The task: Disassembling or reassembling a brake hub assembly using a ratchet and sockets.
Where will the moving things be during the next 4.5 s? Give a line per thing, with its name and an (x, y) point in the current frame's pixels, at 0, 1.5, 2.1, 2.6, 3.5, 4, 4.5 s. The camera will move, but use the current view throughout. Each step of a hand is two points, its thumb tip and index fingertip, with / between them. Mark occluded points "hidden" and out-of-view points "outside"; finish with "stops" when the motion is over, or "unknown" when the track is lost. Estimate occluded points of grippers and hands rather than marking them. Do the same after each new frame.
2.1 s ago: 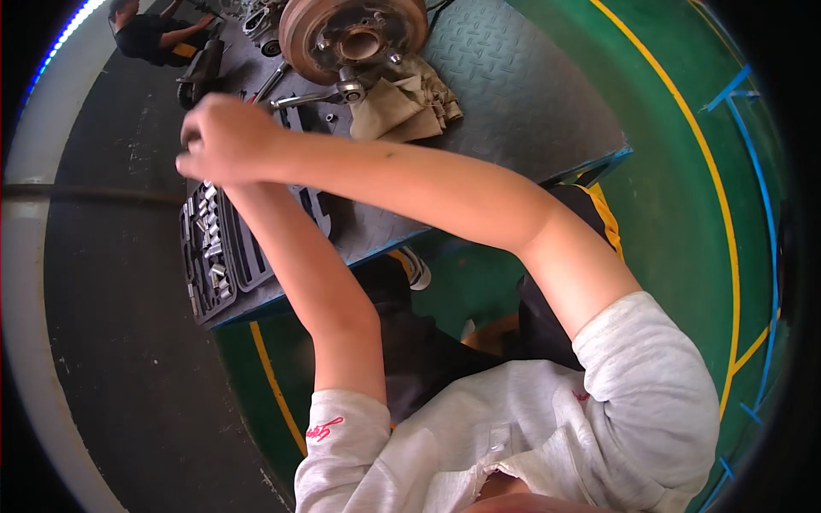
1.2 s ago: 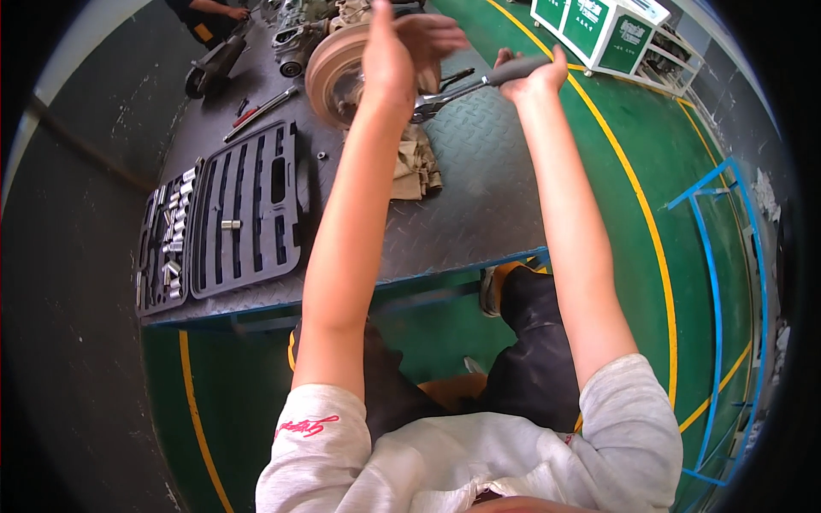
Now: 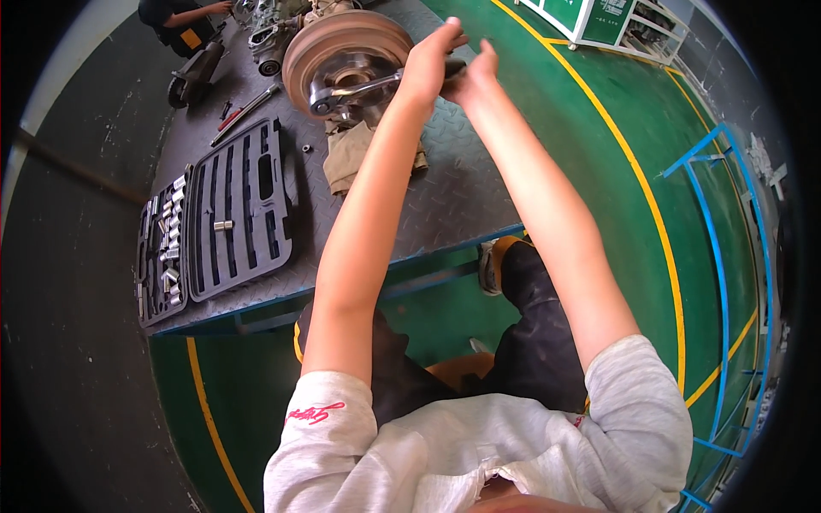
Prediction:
ratchet wrench with dark grip: (391, 80) (405, 90) (407, 39) outside (313, 107) (328, 26) (411, 57)
rusty brake drum hub: (349, 69) (352, 81) (351, 70) (340, 59) (351, 65) (365, 60) (333, 68)
left hand: (449, 21)/(463, 38) (501, 29)/(472, 13) (176, 109)/(201, 80) outside (212, 92)/(256, 67) (342, 12)/(319, 16) (363, 19)/(358, 11)
right hand: (486, 35)/(438, 41) (484, 45)/(442, 48) (177, 102)/(184, 99) outside (192, 132)/(214, 110) outside (465, 21)/(447, 26)

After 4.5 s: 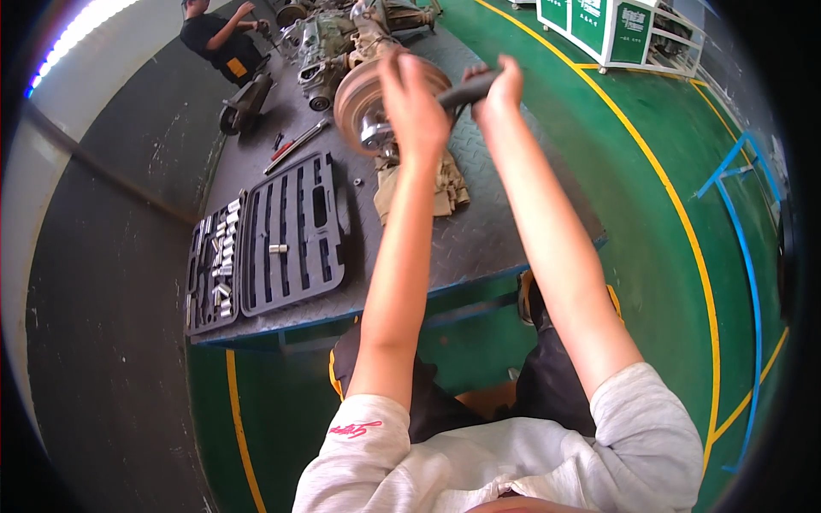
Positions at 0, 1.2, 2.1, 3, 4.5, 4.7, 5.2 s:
ratchet wrench with dark grip: (450, 97) (510, 103) (342, 124) (391, 152) (381, 132) (323, 149) (450, 70)
rusty brake drum hub: (380, 108) (392, 111) (392, 115) (395, 113) (395, 105) stops
left hand: (405, 66)/(400, 57) (510, 66)/(490, 53) (274, 68)/(294, 53) (274, 116)/(303, 104) (257, 139)/(283, 110) (278, 147)/(298, 121) (404, 49)/(426, 47)
right hand: (496, 60)/(480, 66) (543, 75)/(515, 71) (423, 22)/(392, 33) (309, 134)/(311, 148) (282, 163)/(305, 143) (298, 124)/(322, 127) (472, 33)/(447, 49)

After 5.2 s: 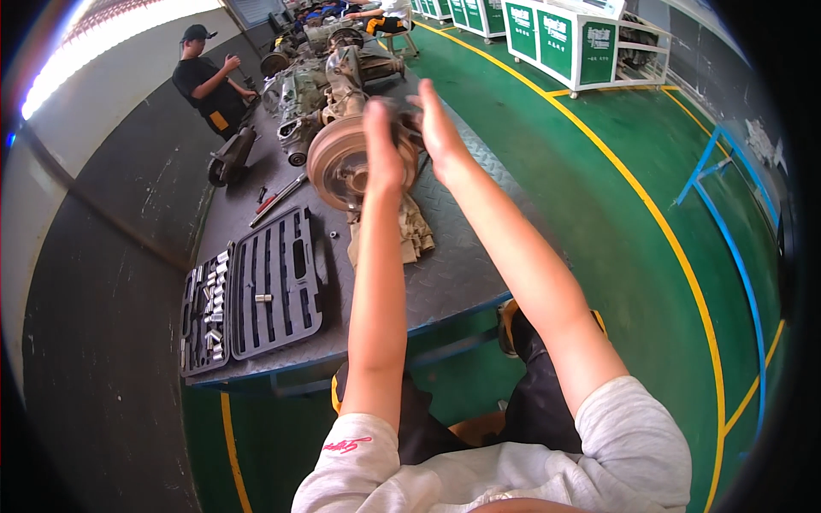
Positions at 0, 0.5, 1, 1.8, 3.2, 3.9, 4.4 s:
ratchet wrench with dark grip: (405, 126) (350, 154) (278, 183) (404, 164) (422, 108) (355, 183) (388, 171)
rusty brake drum hub: (358, 164) (354, 166) (373, 154) (367, 166) (346, 171) (369, 167) (356, 171)
left hand: (360, 112)/(383, 105) (267, 143)/(295, 124) (215, 177)/(245, 160) (322, 138)/(341, 119) (357, 110)/(368, 94) (285, 134)/(318, 114) (412, 126)/(425, 124)
right hand: (420, 89)/(403, 105) (356, 117)/(360, 115) (318, 149)/(312, 153) (424, 104)/(401, 114) (452, 55)/(418, 62) (377, 84)/(362, 105) (456, 110)/(426, 107)

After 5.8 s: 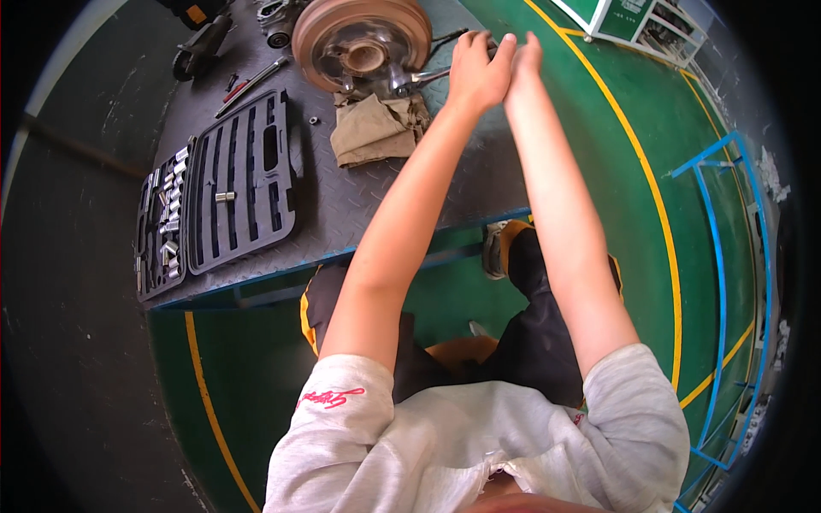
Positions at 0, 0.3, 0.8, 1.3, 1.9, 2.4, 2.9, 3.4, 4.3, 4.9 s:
ratchet wrench with dark grip: (440, 74) (399, 57) (314, 32) (436, 64) (382, 67) (337, 64) (402, 64) outside (433, 63) (351, 73)
rusty brake drum hub: (363, 46) (367, 41) (360, 41) (366, 40) (370, 37) (358, 58) (360, 49) (347, 38) (362, 42) (382, 29)
left hand: (512, 38)/(492, 37) (241, 23)/(276, 15) outside (539, 36)/(514, 48) (248, 33)/(291, 12) (250, 44)/(255, 42) (494, 30)/(459, 28) (272, 2)/outside (525, 12)/(512, 14) outside
right hand: (532, 27)/(504, 24) (264, 13)/(251, 22) outside (524, 42)/(492, 38) (291, 21)/(280, 52) outside/(359, 24) (503, 19)/(454, 26) outside (530, 3)/outside outside

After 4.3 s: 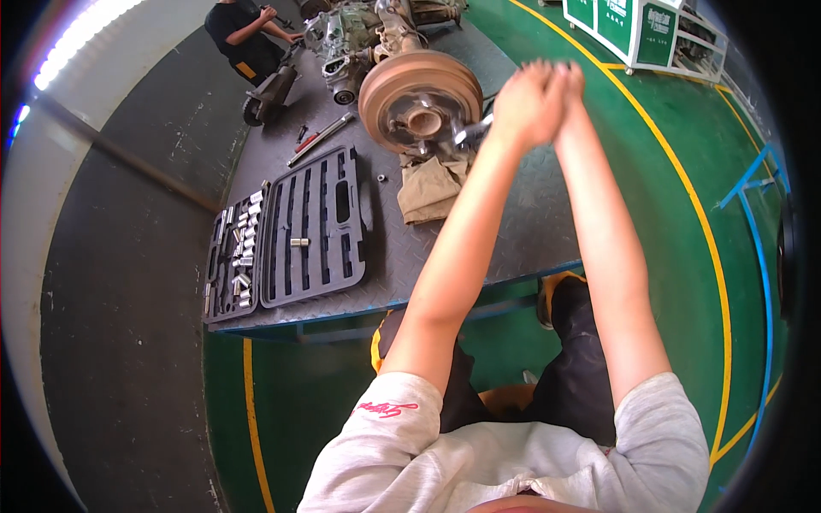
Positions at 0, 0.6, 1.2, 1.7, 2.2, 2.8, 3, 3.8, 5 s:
ratchet wrench with dark grip: (485, 126) (413, 138) (397, 134) (463, 105) (437, 67) (331, 122) (356, 89) (348, 94) (472, 54)
rusty brake drum hub: (421, 108) (437, 96) (419, 109) (417, 106) (414, 105) (432, 91) (418, 101) (421, 104) (403, 111)
left hand: (558, 72)/(548, 72) (349, 61)/(376, 56) (310, 73)/(345, 61) (505, 46)/(513, 41) (336, 51)/(365, 44) (276, 105)/(290, 101) (302, 57)/(320, 61) (311, 92)/(350, 83) (429, 52)/(403, 38)
right hand: (564, 55)/(530, 49) (380, 53)/(365, 68) (417, 29)/(398, 43) (541, 56)/(502, 56) (466, 3)/outside (351, 76)/(350, 73) (416, 28)/(400, 37) (344, 91)/(348, 84) (507, 11)/(487, 18)

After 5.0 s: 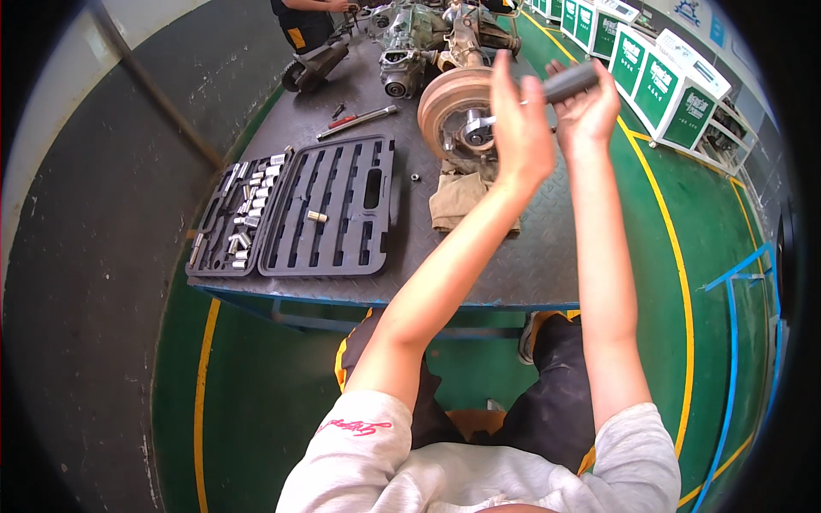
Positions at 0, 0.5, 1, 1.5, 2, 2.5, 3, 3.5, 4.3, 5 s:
ratchet wrench with dark grip: (548, 92) (447, 125) (532, 76) (478, 146) (386, 92) (487, 115) (549, 106) (429, 126) (533, 161) (391, 95)
rusty brake drum hub: (467, 121) (486, 119) (518, 132) (507, 119) (486, 123) (502, 122) (467, 119) (480, 124) (477, 125) (489, 123)
left hand: (529, 79)/(499, 56) (337, 96)/(378, 92) (516, 57)/(546, 73) (449, 62)/(460, 70) (352, 81)/(383, 71) (528, 62)/(517, 50) (529, 67)/(535, 61) (330, 94)/(366, 82) (632, 165)/(596, 135) (327, 77)/(357, 73)
right hand: (593, 67)/(571, 66) (363, 135)/(364, 119) (565, 46)/(535, 42) (495, 79)/(488, 78) (384, 97)/(398, 91) (546, 78)/(512, 77) (619, 83)/(586, 72) (357, 136)/(366, 127) (588, 113)/(565, 112) (383, 96)/(396, 81)

